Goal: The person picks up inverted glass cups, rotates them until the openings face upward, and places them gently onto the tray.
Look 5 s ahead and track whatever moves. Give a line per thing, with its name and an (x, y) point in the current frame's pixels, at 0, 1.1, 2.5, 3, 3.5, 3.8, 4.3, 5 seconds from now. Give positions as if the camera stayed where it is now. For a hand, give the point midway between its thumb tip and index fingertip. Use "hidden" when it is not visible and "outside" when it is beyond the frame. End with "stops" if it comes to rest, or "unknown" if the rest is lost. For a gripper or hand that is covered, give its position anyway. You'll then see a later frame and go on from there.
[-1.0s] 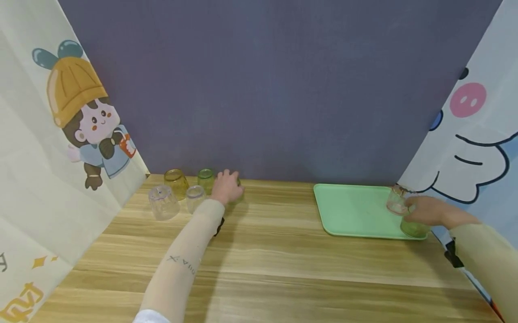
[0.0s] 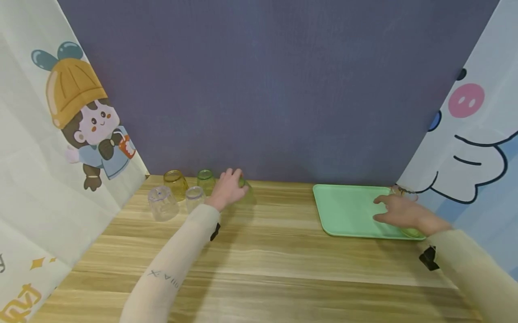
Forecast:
light green glass cup: (245, 193) (251, 202) (253, 203) (256, 203) (261, 208) (263, 209) (267, 212) (273, 212)
left hand: (247, 182) (249, 193) (246, 196) (249, 197) (252, 200) (254, 202) (257, 204) (263, 205)
right hand: (378, 211) (347, 212) (323, 212) (319, 211) (314, 210) (311, 210) (308, 210) (305, 210)

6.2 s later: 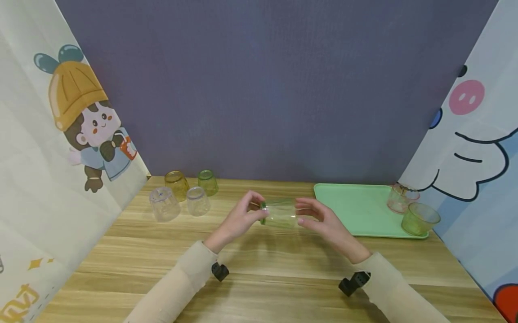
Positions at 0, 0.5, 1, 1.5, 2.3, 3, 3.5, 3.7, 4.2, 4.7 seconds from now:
light green glass cup: (279, 214) (281, 214) (284, 216) (284, 216) (286, 217) (286, 219) (290, 222) (293, 224) (302, 226) (309, 224)
left hand: (269, 207) (271, 208) (273, 210) (275, 211) (274, 214) (274, 217) (267, 218) (262, 215) (247, 209) (233, 200)
right hand: (300, 211) (299, 210) (298, 210) (299, 211) (299, 210) (296, 211) (300, 215) (301, 218) (305, 219) (311, 217)

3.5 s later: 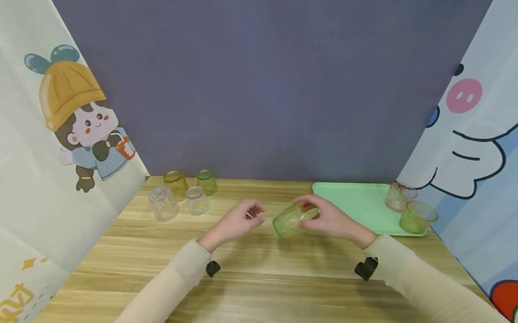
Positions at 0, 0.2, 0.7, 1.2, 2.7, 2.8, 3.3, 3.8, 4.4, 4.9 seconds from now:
light green glass cup: (289, 221) (292, 223) (301, 225) (308, 223) (325, 215) (326, 214) (332, 208) (338, 203) stops
small clear glass cup: (197, 200) (197, 200) (197, 200) (197, 200) hidden hidden (199, 205) (199, 205) (196, 208) (190, 211)
left hand: (266, 217) (261, 214) (246, 208) (232, 199) (202, 188) (202, 188) (202, 188) (201, 189) (198, 189) (195, 193)
right hand: (299, 214) (300, 216) (304, 218) (310, 216) (325, 210) (326, 209) (334, 204) (339, 199) stops

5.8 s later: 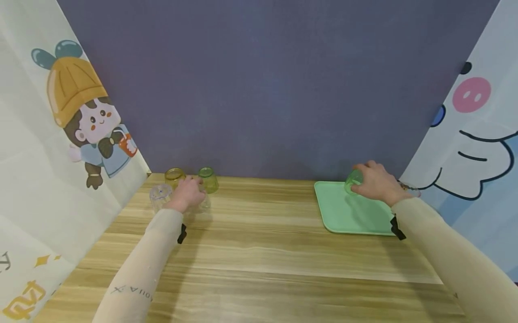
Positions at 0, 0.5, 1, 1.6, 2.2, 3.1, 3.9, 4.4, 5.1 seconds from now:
light green glass cup: (354, 181) (356, 179) (362, 181) (369, 186) (368, 189) (366, 169) (367, 169) (370, 164) (376, 162)
small clear glass cup: (202, 205) (201, 205) (200, 205) (200, 204) (199, 204) (208, 197) (209, 197) (212, 194) (216, 192)
left hand: (204, 187) (203, 187) (203, 187) (203, 187) (203, 186) (210, 180) (210, 180) (212, 178) (216, 177)
right hand: (357, 178) (360, 175) (367, 177) (374, 181) (372, 184) (368, 168) (370, 168) (371, 162) (362, 159)

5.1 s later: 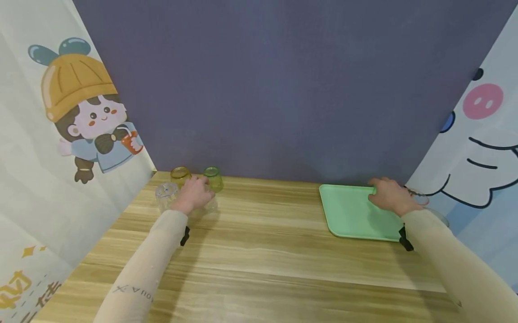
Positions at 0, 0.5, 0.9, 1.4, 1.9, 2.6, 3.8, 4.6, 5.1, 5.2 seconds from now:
small clear glass cup: (209, 204) (205, 209) (208, 209) (215, 210) (219, 206) (226, 206) (236, 204) (243, 206) (246, 206) (248, 206)
left hand: (211, 188) (207, 192) (209, 192) (214, 193) (214, 193) (217, 195) (226, 196) (232, 198) stops
right hand: (374, 190) (368, 205) (358, 206) (349, 209) (342, 211) (336, 212) (323, 214) (316, 216) (313, 217) (312, 217)

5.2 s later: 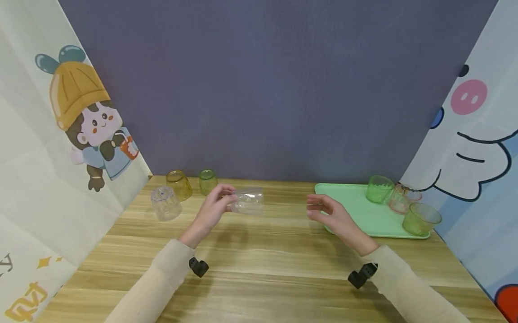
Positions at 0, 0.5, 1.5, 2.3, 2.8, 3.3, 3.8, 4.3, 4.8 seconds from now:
small clear glass cup: (248, 200) (252, 202) (258, 205) (264, 208) (269, 210) (271, 212) (274, 212) stops
left hand: (237, 194) (241, 194) (247, 197) (253, 201) (256, 204) (259, 204) (263, 205) stops
right hand: (310, 205) (305, 204) (300, 205) (294, 208) stops

